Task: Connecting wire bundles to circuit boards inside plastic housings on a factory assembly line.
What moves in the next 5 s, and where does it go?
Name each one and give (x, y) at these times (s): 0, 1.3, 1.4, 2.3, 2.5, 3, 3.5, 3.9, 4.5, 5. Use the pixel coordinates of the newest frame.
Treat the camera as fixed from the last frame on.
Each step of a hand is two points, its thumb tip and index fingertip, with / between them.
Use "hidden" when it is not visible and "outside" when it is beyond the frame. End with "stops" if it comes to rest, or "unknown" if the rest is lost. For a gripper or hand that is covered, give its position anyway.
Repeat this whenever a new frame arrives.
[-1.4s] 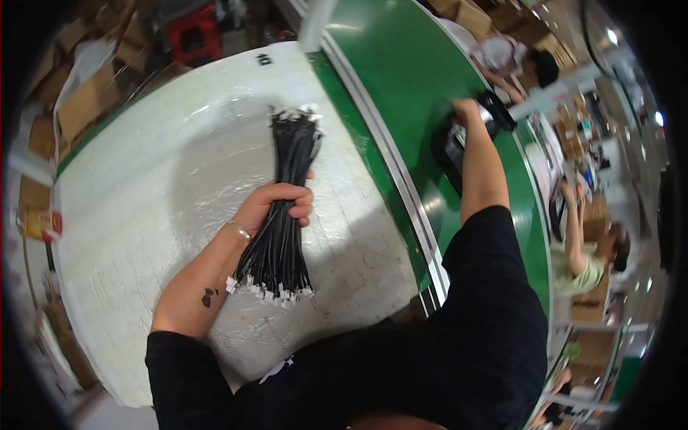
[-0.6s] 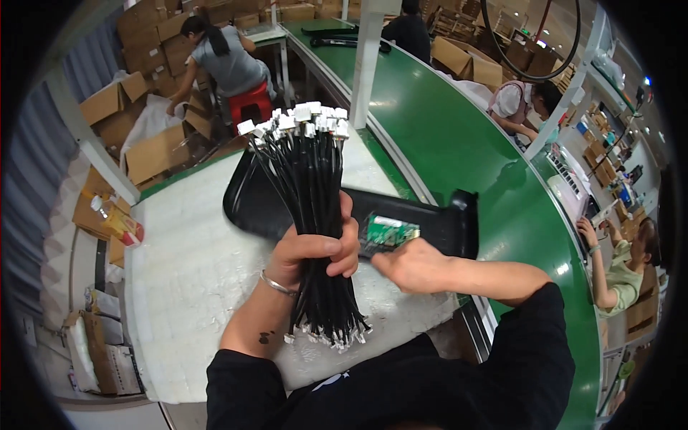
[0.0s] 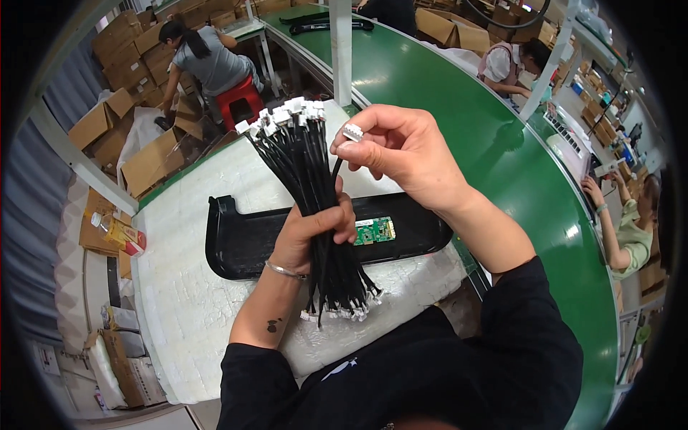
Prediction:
bundle of black wires with white connectors: (320, 213) (303, 199) (296, 206) (311, 227) (289, 238) (207, 160) (308, 200) (311, 202) (312, 212) (315, 201)
single black wire with white connectors: (334, 177) hidden hidden (447, 171) (453, 190) (459, 214) (457, 217) (454, 218) (453, 227) (460, 219)
left hand: (339, 213)/(342, 187) (296, 181)/(286, 160) (281, 183)/(277, 161) (296, 187)/(303, 178) (270, 171)/(297, 160) (334, 138)/(332, 124) (340, 196)/(340, 177) (342, 204)/(336, 185) (342, 206)/(339, 186) (347, 191)/(342, 180)
right hand: (345, 150)/(342, 147) (339, 239)/(346, 210) (332, 222)/(337, 198) (434, 70)/(415, 69) (467, 77)/(462, 70) (418, 228)/(415, 225) (412, 229)/(410, 227) (413, 233)/(411, 229) stops

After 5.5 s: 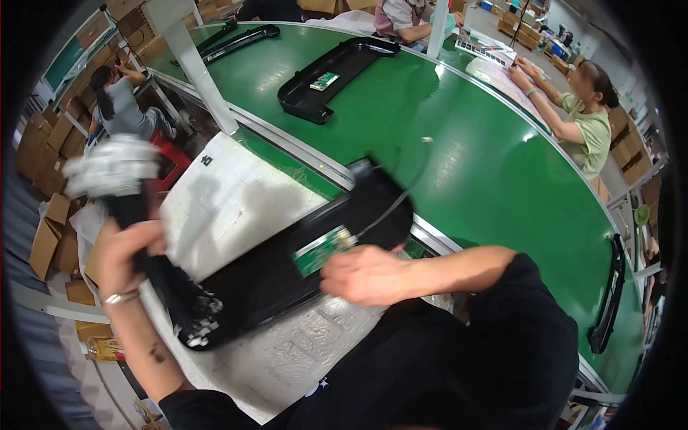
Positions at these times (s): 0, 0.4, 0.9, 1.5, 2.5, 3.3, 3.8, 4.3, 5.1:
bundle of black wires with white connectors: (145, 242) (192, 271) (231, 165) (229, 178) (229, 178) (224, 189) (230, 179) (232, 130) (235, 174)
black plastic housing with circuit board: (292, 267) (478, 133) (505, 68) stops
black plastic housing with circuit board: (333, 75) (333, 75) (333, 75) (352, 84) (269, 342) (287, 335) stops
single black wire with white connectors: (400, 199) (493, 206) (558, 214) (558, 214) hidden hidden hidden hidden hidden
left hand: (152, 228)/(146, 200) (156, 231)/(161, 231) (198, 170)/(202, 171) (222, 207)/(246, 208) (311, 383)/(306, 366) (233, 213)/(194, 173) (242, 190)/(227, 177) (244, 138)/(239, 124) (186, 222)/(183, 216)
right hand: (348, 291)/(345, 284) (488, 160)/(497, 159) (381, 123)/(375, 110) (305, 86)/(314, 91) (343, 315)/(341, 302) (213, 186)/(212, 183) (306, 168)/(306, 170) (208, 145)/(199, 116) (233, 192)/(201, 174)

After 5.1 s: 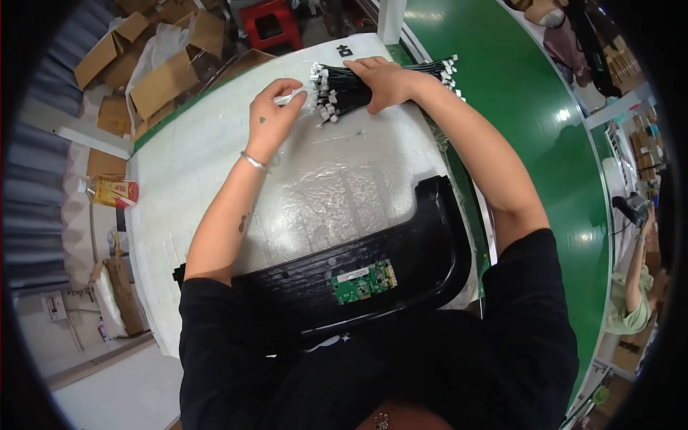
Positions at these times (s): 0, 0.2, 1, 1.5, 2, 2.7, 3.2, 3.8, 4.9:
bundle of black wires with white connectors: (382, 86) (381, 84) hidden hidden hidden (397, 85) stops
black plastic housing with circuit board: (328, 288) (328, 288) (328, 288) (335, 301) (338, 296) (388, 292) (548, 229) (595, 216) (595, 216)
single black wire with white connectors: hidden hidden (432, 259) (457, 268) (456, 264) (509, 249) (609, 305) (601, 297) (601, 297)
left hand: (303, 99)/(302, 90) (337, 97)/(309, 79) (369, 166)/(376, 175) (377, 247)/(374, 230) (368, 232)/(365, 225) (359, 247)/(365, 240) unknown
right hand: (371, 104)/(348, 61) (341, 75)/(333, 57) (395, 177)/(396, 169) (426, 273)/(424, 268) (424, 273)/(425, 270) (378, 312)/(382, 294) (520, 257)/(530, 264) (545, 135)/(553, 122) (600, 62)/(586, 35)

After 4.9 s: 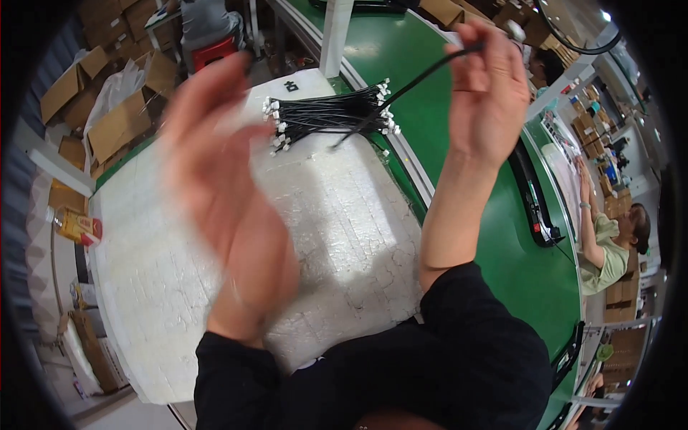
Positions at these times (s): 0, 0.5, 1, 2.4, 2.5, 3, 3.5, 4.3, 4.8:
black plastic housing with circuit board: hidden hidden hidden (430, 61) (430, 61) (418, 66) (479, 88) (287, 285) (287, 285)
single black wire with white connectors: (419, 78) (437, 77) (392, 84) (445, 142) (450, 112) hidden hidden (471, 306) (415, 278)
left hand: (237, 176)/(224, 89) (305, 112)/(324, 110) (304, 119)/(307, 106) (317, 120)/(299, 91) (323, 118)/(303, 85) (410, 207)/(413, 177) (412, 182)/(414, 166) (344, 249)/(350, 261) (354, 245)/(352, 263)
right hand: (498, 43)/(485, 27) (492, 70)/(484, 64) (331, 94)/(324, 78) (346, 103)/(351, 103) (363, 89)/(368, 90) (382, 54)/(386, 55) (470, 71)/(470, 72) (381, 230)/(378, 219) (378, 258)/(380, 256)

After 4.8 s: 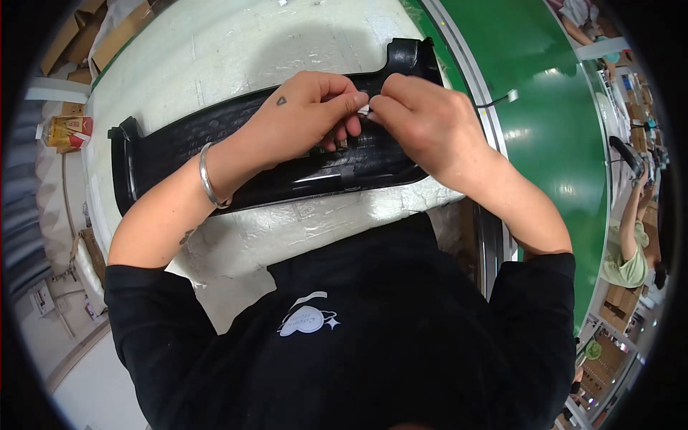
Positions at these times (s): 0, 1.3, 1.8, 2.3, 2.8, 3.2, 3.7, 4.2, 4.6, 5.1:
black plastic housing with circuit board: (274, 145) (269, 139) (339, 116) (571, 79) (562, 42) stops
single black wire with white connectors: (451, 107) (440, 85) (506, 122) (636, 180) (614, 125) stops
left hand: (363, 96)/(359, 121) (313, 81)/(304, 78) (284, 104)/(307, 65) (334, 86)/(355, 63) outside outside outside outside (329, 18)/(333, 17) (335, 19)/(343, 18)
right hand: (396, 119)/(399, 115) (372, 141)/(374, 134) (399, 203)/(403, 190) (550, 103)/(562, 101) outside outside outside outside outside unknown

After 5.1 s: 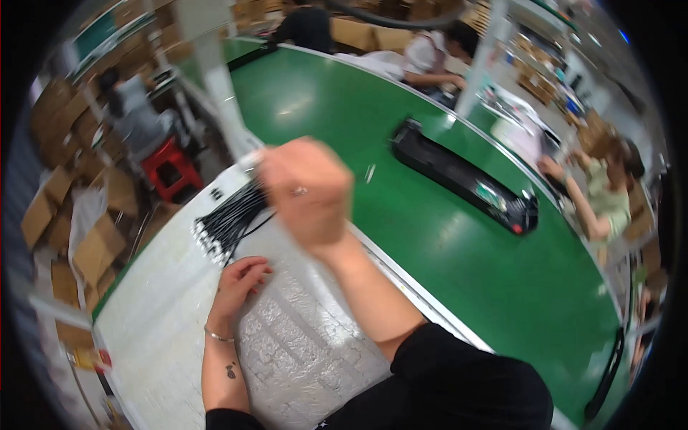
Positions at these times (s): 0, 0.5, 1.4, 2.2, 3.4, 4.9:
single black wire with white connectors: (323, 177) (300, 244) (289, 255) (288, 251) (295, 256) (346, 143)
left hand: (261, 269)/(266, 262) (219, 253)/(230, 248) (224, 264)/(226, 262) (224, 269)/(224, 263) (237, 270)/(233, 264) (252, 261)/(246, 255)
right hand: (269, 169)/(263, 162) (238, 273)/(240, 266) (232, 276)/(235, 276) (227, 274)/(233, 274) (250, 275)/(247, 268) (292, 132)/(302, 129)

